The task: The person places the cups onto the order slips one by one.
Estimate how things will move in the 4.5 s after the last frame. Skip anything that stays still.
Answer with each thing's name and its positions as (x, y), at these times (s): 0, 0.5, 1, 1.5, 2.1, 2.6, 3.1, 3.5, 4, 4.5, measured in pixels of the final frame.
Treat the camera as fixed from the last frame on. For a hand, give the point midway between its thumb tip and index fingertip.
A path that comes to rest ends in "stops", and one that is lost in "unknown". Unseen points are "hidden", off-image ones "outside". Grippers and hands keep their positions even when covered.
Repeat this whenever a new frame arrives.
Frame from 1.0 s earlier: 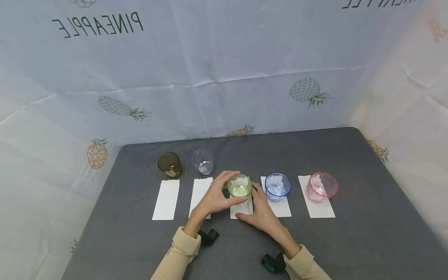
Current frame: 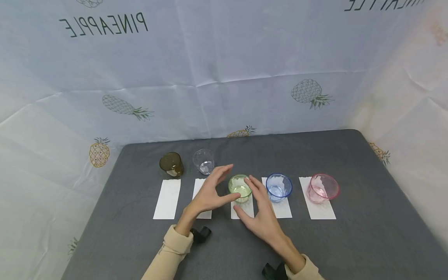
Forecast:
left hand: (236, 182) (207, 166) (201, 158) (200, 157) (201, 158) (203, 160) (204, 159) (206, 158) (205, 158) (208, 162)
right hand: (240, 195) (222, 196) (200, 200) (195, 198) (201, 200) unknown

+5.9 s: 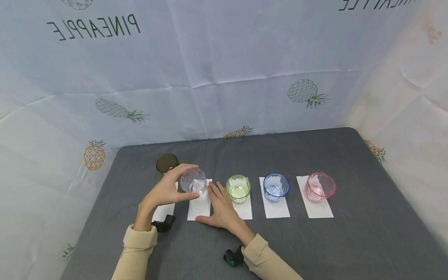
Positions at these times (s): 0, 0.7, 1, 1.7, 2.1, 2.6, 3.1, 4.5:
clear colorless cup: (194, 182) (194, 189) stops
left hand: (197, 182) (197, 190) (198, 191) (197, 189) (197, 190) (197, 190) (196, 189) (164, 165)

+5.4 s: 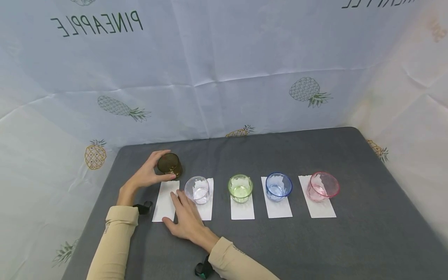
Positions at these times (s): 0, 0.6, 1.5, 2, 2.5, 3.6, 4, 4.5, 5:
dark amber cup: (169, 165) (169, 165) (165, 170) (160, 176) (155, 184) (157, 191) stops
left hand: (170, 165) (169, 164) (165, 169) (159, 176) (154, 184) (156, 191) stops

